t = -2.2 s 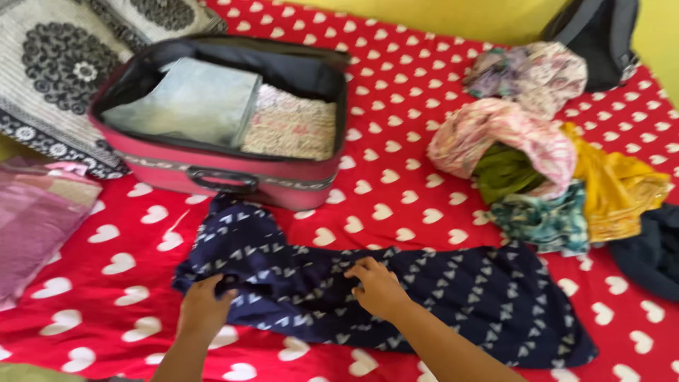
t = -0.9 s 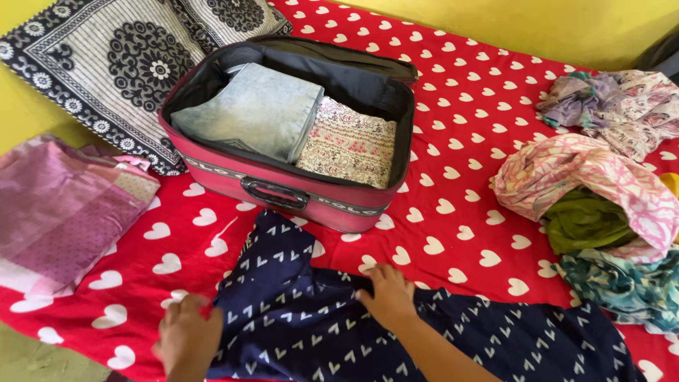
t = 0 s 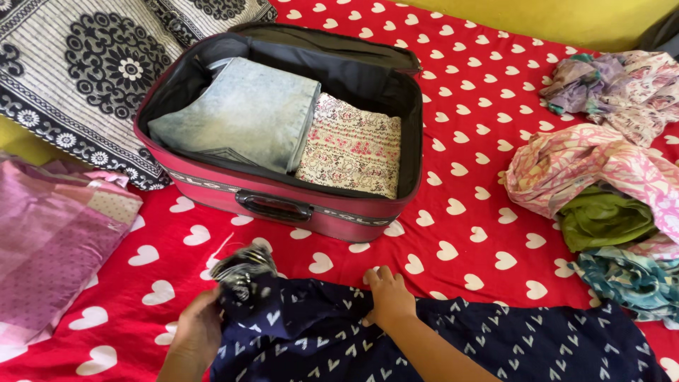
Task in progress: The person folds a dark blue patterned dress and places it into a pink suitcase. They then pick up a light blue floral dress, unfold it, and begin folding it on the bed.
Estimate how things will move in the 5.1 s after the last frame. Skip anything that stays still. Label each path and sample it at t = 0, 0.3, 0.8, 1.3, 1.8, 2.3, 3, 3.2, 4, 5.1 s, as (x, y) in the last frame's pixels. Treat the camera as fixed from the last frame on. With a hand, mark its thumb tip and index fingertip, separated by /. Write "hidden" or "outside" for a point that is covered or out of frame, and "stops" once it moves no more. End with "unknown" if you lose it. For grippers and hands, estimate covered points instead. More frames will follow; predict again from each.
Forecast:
dark blue patterned dress: (387, 345) (387, 349) (383, 349) (379, 349) (373, 336) (404, 337) (392, 346) (388, 345) (382, 339) (404, 336)
left hand: (215, 291)/(229, 292) (266, 309)/(242, 276) (244, 233)/(235, 224) (261, 294)/(236, 300) (225, 265)/(210, 264) (241, 302)/(219, 309) (242, 300)/(228, 282) (300, 288)/(302, 273) (285, 259)/(272, 249) (376, 322)/(363, 285)
right hand: (368, 327)/(366, 283) (365, 325)/(365, 281) (368, 328)/(366, 284) (360, 320)/(366, 283) (353, 275)/(361, 272) (309, 316)/(308, 288) (401, 311)/(413, 284) (415, 305)/(423, 290) (404, 299)/(415, 286) (476, 330)/(501, 300)

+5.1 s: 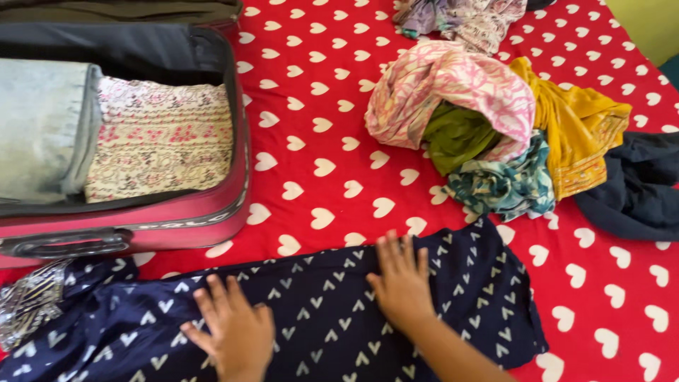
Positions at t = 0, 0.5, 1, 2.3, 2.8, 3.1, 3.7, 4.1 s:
dark blue patterned dress: (297, 313) (273, 319) (276, 314) (332, 313) (324, 318) (312, 313) (325, 310) (328, 317)
left hand: (266, 310)/(240, 278) (343, 308)/(322, 265) (345, 300)/(326, 260) (396, 309)/(360, 278) (394, 309)/(359, 279) (409, 308)/(369, 288) (415, 309)/(374, 286) (421, 313)/(380, 289)
right hand: (368, 277)/(383, 239) (440, 261)/(450, 224) (445, 251)/(458, 216) (482, 317)/(496, 276) (511, 303)/(540, 285) (512, 311)/(512, 311) (524, 313)/(533, 310) (506, 306)/(505, 277)

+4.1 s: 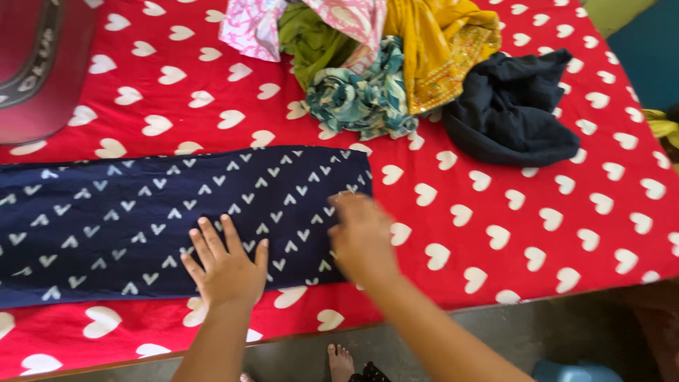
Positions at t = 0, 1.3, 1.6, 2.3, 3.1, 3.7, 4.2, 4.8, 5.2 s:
dark blue patterned dress: (111, 228) (93, 240) (80, 245) (109, 236) (214, 232) (249, 230) (228, 224) (254, 236) (258, 232)
left hand: (264, 243)/(221, 216) (14, 268)/outside outside outside (247, 269)/(255, 224) (163, 303)/(158, 269) (162, 283)/(169, 266) (236, 308)/(236, 296) (183, 242)/(118, 223)
right hand: (335, 233)/(334, 202) (167, 222)/(178, 186) (173, 225)/(181, 190) (174, 223)/(182, 188) (263, 189)/(247, 205) (186, 246)/(183, 194) (283, 134)/(272, 137) (348, 194)/(354, 185) (290, 212)/(329, 153)

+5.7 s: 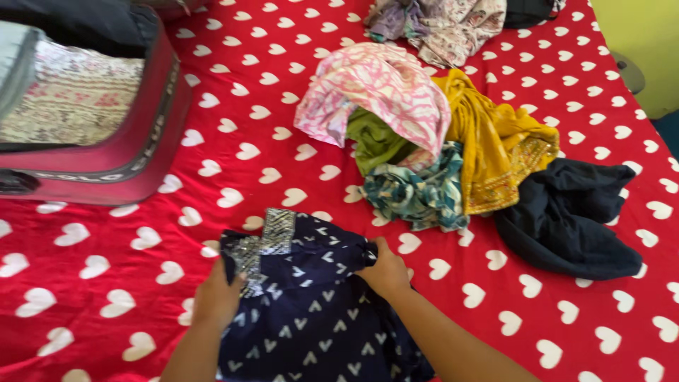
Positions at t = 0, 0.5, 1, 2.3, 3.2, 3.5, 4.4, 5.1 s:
dark blue patterned dress: (313, 302) (252, 279) (234, 269) (243, 265) (275, 258) (271, 259) (230, 275) (245, 256)
left hand: (244, 272)/(225, 255) (162, 255)/(147, 241) (156, 286)/(134, 272) (208, 254)/(204, 245) (282, 199)/(264, 157) (269, 266)/(259, 224) (286, 237)/(275, 242) (291, 236)/(291, 245)
right hand: (353, 273)/(377, 238) (315, 236)/(329, 211) (289, 266)/(347, 246) (246, 213)/(264, 193) (354, 184)/(360, 194) (287, 249)/(318, 222) (284, 259)/(289, 250) (353, 238)/(365, 211)

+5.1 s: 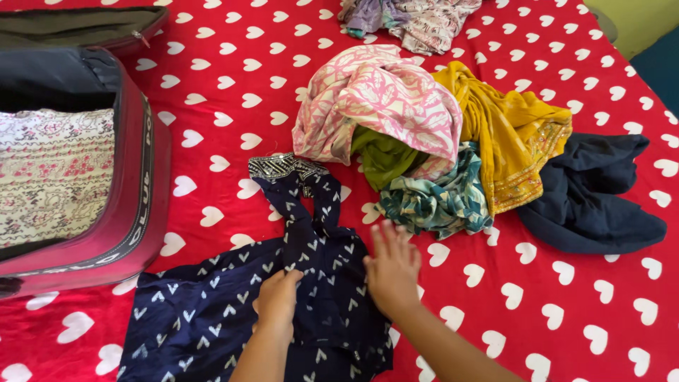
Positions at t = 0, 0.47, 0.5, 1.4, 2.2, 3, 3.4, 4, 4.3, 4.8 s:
dark blue patterned dress: (255, 308) (250, 312) (243, 315) (269, 314) (249, 336) (269, 310) (276, 320) (277, 304) (278, 289) (282, 284)
left hand: (300, 275)/(301, 281) (303, 250)/(303, 244) (284, 250)/(286, 244) (140, 277)/(143, 271) (226, 308)/(211, 277) (275, 322)/(253, 285) (260, 336)/(228, 298) (336, 326)/(289, 254) (336, 333)/(288, 257) (334, 332)/(290, 259)
right hand: (365, 260)/(372, 229) (363, 241)/(362, 244) (361, 238)/(361, 243) (378, 232)/(385, 246) (254, 318)/(249, 287) (275, 329)/(273, 293) (361, 302)/(384, 261) (376, 264)/(388, 255) (322, 235)/(324, 224) (338, 209)/(337, 207)

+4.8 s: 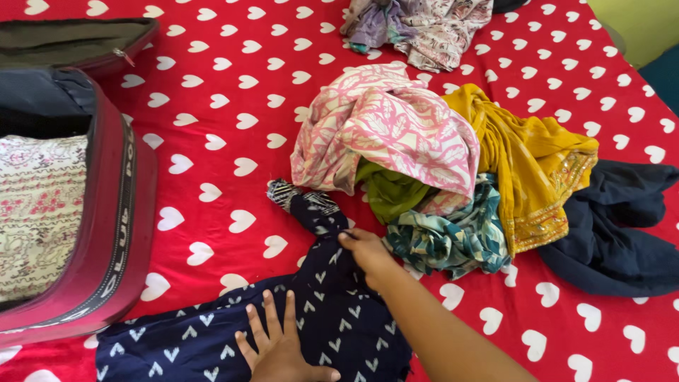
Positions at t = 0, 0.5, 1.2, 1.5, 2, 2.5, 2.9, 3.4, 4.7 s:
dark blue patterned dress: (276, 324) (264, 337) (271, 366) (265, 364) outside (247, 381) outside (253, 371) (266, 347)
left hand: (334, 381)/(285, 294) (336, 367)/(285, 294) (271, 296)/(241, 282) (272, 282)/(258, 278) (222, 273)/(212, 277) outside/(125, 353) outside/(150, 359) outside/(145, 363) (255, 337)/(214, 313)
right hand: (338, 237)/(337, 234) (316, 221)/(324, 227) (303, 366)/(301, 346) (348, 341)/(322, 307) (339, 324)/(344, 275) (356, 327)/(347, 317) (344, 339)/(328, 333) (374, 358)/(359, 342) (312, 342)/(320, 292)

